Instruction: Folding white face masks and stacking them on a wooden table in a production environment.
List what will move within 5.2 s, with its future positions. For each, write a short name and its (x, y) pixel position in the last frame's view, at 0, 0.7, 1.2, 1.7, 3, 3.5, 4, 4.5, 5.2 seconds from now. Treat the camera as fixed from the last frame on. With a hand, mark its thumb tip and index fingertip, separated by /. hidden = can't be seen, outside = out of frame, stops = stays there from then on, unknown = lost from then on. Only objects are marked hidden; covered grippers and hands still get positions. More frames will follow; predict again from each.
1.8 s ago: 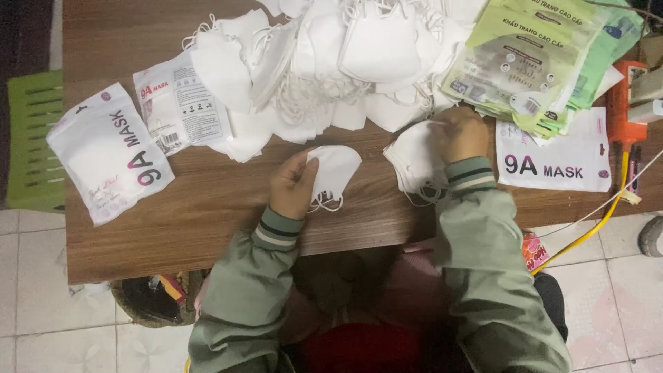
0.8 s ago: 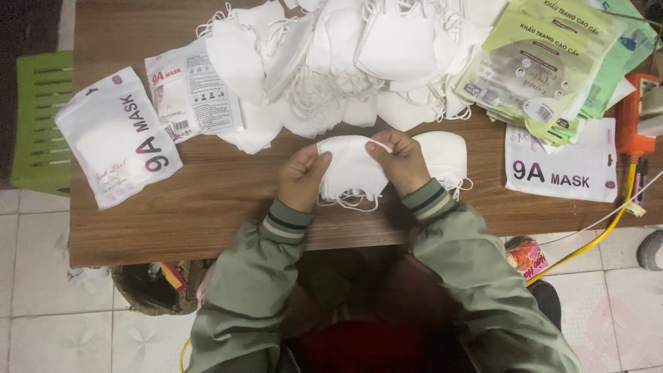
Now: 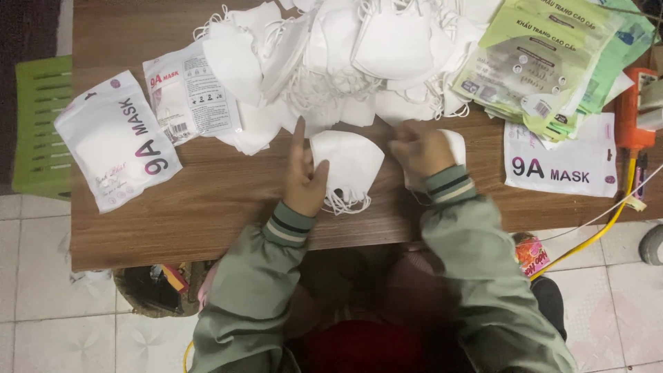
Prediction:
white face mask: (440, 153) (422, 157) (421, 158) (387, 171) hidden hidden hidden hidden hidden
white face mask: hidden hidden hidden hidden (423, 155) (370, 178) (362, 180) (362, 180) hidden
white face mask: hidden hidden hidden hidden hidden hidden (440, 157) (440, 157) (421, 160)
left hand: (326, 160)/(300, 121) (331, 166)/(339, 152) (331, 165)/(337, 152) (340, 161)/(340, 154) (332, 157)/(336, 155) (336, 161)/(341, 158) (341, 160)/(345, 160) (341, 162)/(345, 161) (333, 156)/(337, 153)
right hand: (393, 145)/(397, 134) (425, 158)/(438, 134) (429, 155)/(436, 143) (387, 169)/(390, 154) (438, 134)/(437, 128) (374, 158)/(377, 153) (365, 159)/(369, 155) (363, 160)/(367, 155) (423, 154)/(432, 133)

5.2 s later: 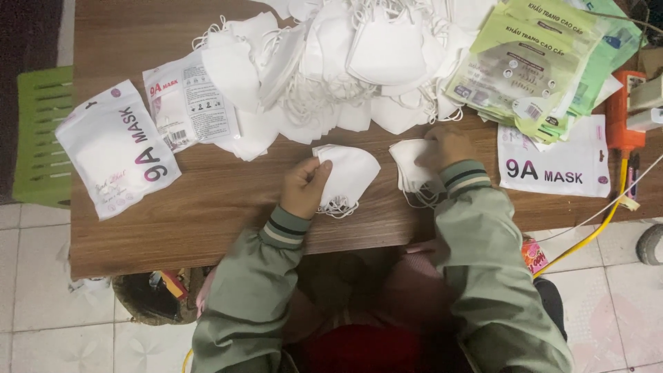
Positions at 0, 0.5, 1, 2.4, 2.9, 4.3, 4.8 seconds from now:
white face mask: (416, 163) (418, 163) (415, 163) (357, 182) hidden hidden hidden
white face mask: hidden hidden hidden (432, 159) (411, 161) (365, 181) (358, 183)
right hand: (418, 157)/(427, 137) (433, 144)/(430, 137) (429, 152)/(427, 138) (359, 163)/(362, 160) (407, 149)/(412, 136) (368, 169)/(369, 164) (358, 169)/(360, 165)

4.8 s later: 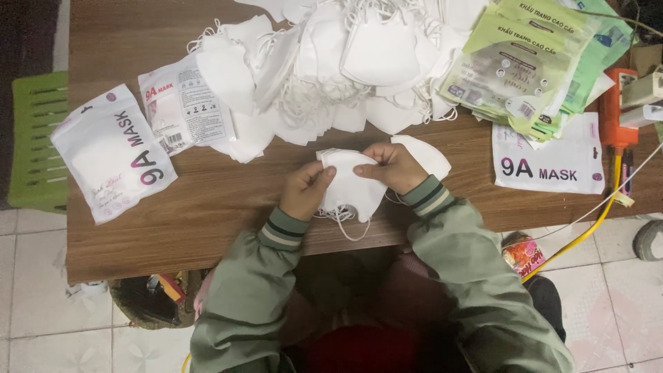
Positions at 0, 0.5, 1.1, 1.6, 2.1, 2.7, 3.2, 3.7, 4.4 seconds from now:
white face mask: (427, 156) (410, 161) (411, 162) (407, 163) (406, 165) (377, 180) (357, 188) hidden hidden
white face mask: hidden hidden hidden hidden hidden hidden (419, 156) (406, 164) (404, 156)
left hand: (335, 167)/(337, 165) (323, 161)/(329, 158) (324, 164)/(329, 161) (325, 164)/(331, 161) (325, 165)/(330, 163) (327, 162)/(331, 160) (335, 169)/(339, 167) (327, 165)/(330, 163) (323, 160)/(324, 155)
right hand: (354, 170)/(356, 167) (414, 147)/(416, 137) (425, 155)/(428, 141) (414, 161)/(417, 143) (411, 160)/(413, 150) (377, 169)/(375, 161) (354, 174)/(354, 172) (406, 149)/(412, 141) (414, 147)/(419, 138)

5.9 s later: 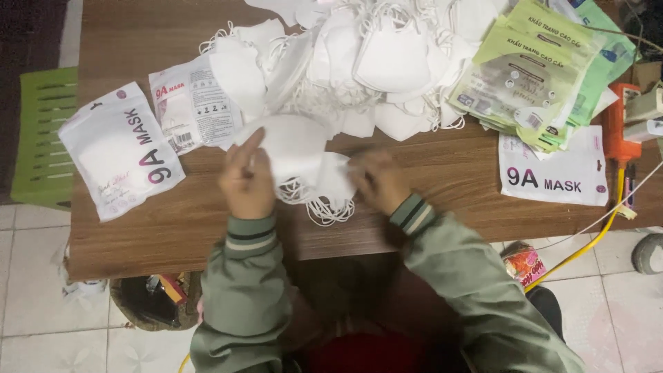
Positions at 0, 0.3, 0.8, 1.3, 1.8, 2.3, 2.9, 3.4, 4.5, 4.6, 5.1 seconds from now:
stack of folded white masks: (290, 150) (272, 153) (263, 167) (264, 162) (267, 161) (267, 162) (299, 171) (321, 165) (331, 176) (334, 175) (348, 183)
bundle of white masks: (393, 59) (393, 59) (393, 59) (394, 59) (395, 50) (425, 119) (412, 198) (463, 210) (430, 229) stops
small stack of white masks: (334, 184) (330, 177) (390, 168) (396, 174) (396, 174) (396, 174) hidden hidden hidden hidden hidden
white face mask: hidden hidden hidden hidden hidden hidden hidden hidden (420, 175) (425, 175) (371, 198)
left hand: (260, 152)/(261, 133) (246, 151)/(238, 136) (235, 160)/(235, 147) (237, 155)/(239, 144) (239, 151)/(243, 140) (234, 155)/(238, 143) (271, 162)/(272, 150) (294, 151)/(292, 140) (317, 160)/(321, 152) (322, 160)/(326, 151) (362, 184)/(356, 174)
right hand: (345, 172)/(348, 165) (318, 206)/(319, 190) (388, 170)/(393, 163) (393, 98)/(391, 57) (394, 84)/(388, 48) (464, 105)/(462, 86) (410, 172)/(394, 163) (461, 167)/(456, 121) (421, 164)/(419, 156) (426, 158)/(423, 148) (367, 184)/(369, 172)

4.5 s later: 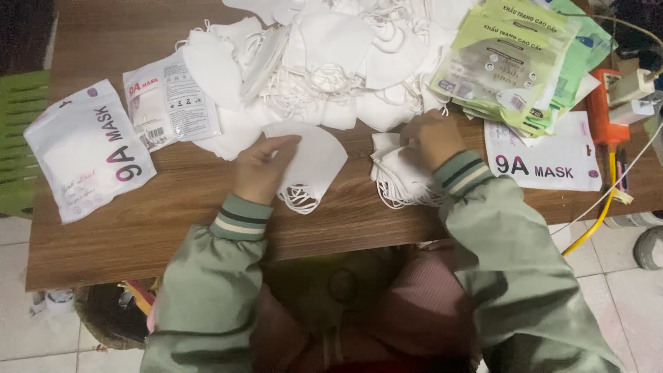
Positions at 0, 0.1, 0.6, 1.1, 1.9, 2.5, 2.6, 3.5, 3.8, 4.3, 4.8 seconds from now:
stack of folded white masks: (310, 162) (313, 160) (328, 168) (325, 168) (323, 166) (330, 174) (332, 175) (322, 168) stops
white face mask: (406, 164) (411, 161) (352, 182) hidden hidden hidden hidden hidden hidden hidden hidden
white face mask: hidden hidden hidden (401, 162) (402, 166) (349, 185) (348, 185) hidden hidden hidden hidden
white face mask: hidden hidden hidden hidden hidden hidden hidden (401, 163) (403, 164) (405, 165) (404, 182)
left hand: (293, 144)/(298, 136) (299, 144)/(304, 136) (341, 167)/(337, 159) (313, 153)/(312, 154) (309, 151)/(306, 151) (328, 160)/(330, 158) (327, 161)/(329, 159) (308, 154)/(309, 152) stops
right hand: (406, 152)/(404, 143) (410, 143)/(406, 133) (348, 167)/(349, 154) (400, 175)/(391, 143) (402, 147)/(400, 134) (352, 161)/(351, 155) (348, 162)/(347, 157) (405, 165)/(398, 140) (405, 166)/(400, 141) (409, 156)/(410, 143) (397, 175)/(401, 159)

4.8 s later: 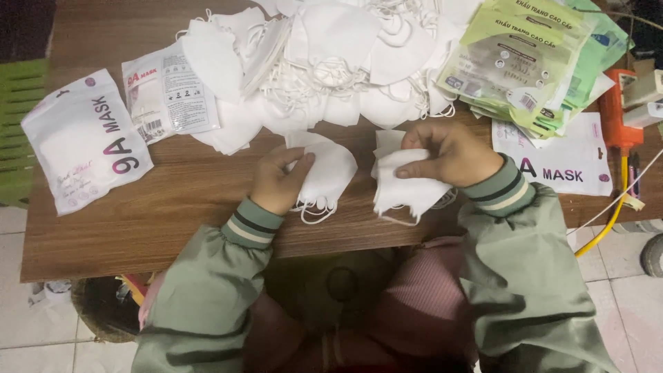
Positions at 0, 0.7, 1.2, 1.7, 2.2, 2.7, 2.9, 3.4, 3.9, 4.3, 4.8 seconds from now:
stack of folded white masks: (325, 169) (334, 178) (338, 181) (318, 161) (327, 172) (332, 175) (333, 176) (336, 175) (333, 179) (337, 180) (329, 169)
white face mask: (406, 182) (349, 191) (346, 194) hidden hidden hidden hidden hidden hidden hidden hidden
white face mask: hidden hidden hidden (403, 164) (407, 162) (412, 161) (412, 161) (414, 133) (356, 186) (351, 188) hidden
left hand: (310, 155)/(312, 153) (331, 163)/(334, 163) (334, 170)/(334, 166) (298, 151)/(301, 150) (310, 154)/(311, 153) (315, 155)/(314, 155) (317, 155)/(313, 153) (319, 155)/(315, 153) (328, 158)/(320, 156) (329, 160)/(327, 159) (312, 150)/(314, 148)
right hand: (399, 175)/(403, 158) (346, 171)/(345, 165) (343, 176)/(341, 170) (396, 159)/(394, 140) (413, 161)/(412, 140) (424, 141)/(418, 135) (428, 145)/(422, 134) (433, 103)/(440, 97) (356, 161)/(355, 155) (349, 163)/(348, 157) (395, 173)/(398, 150)

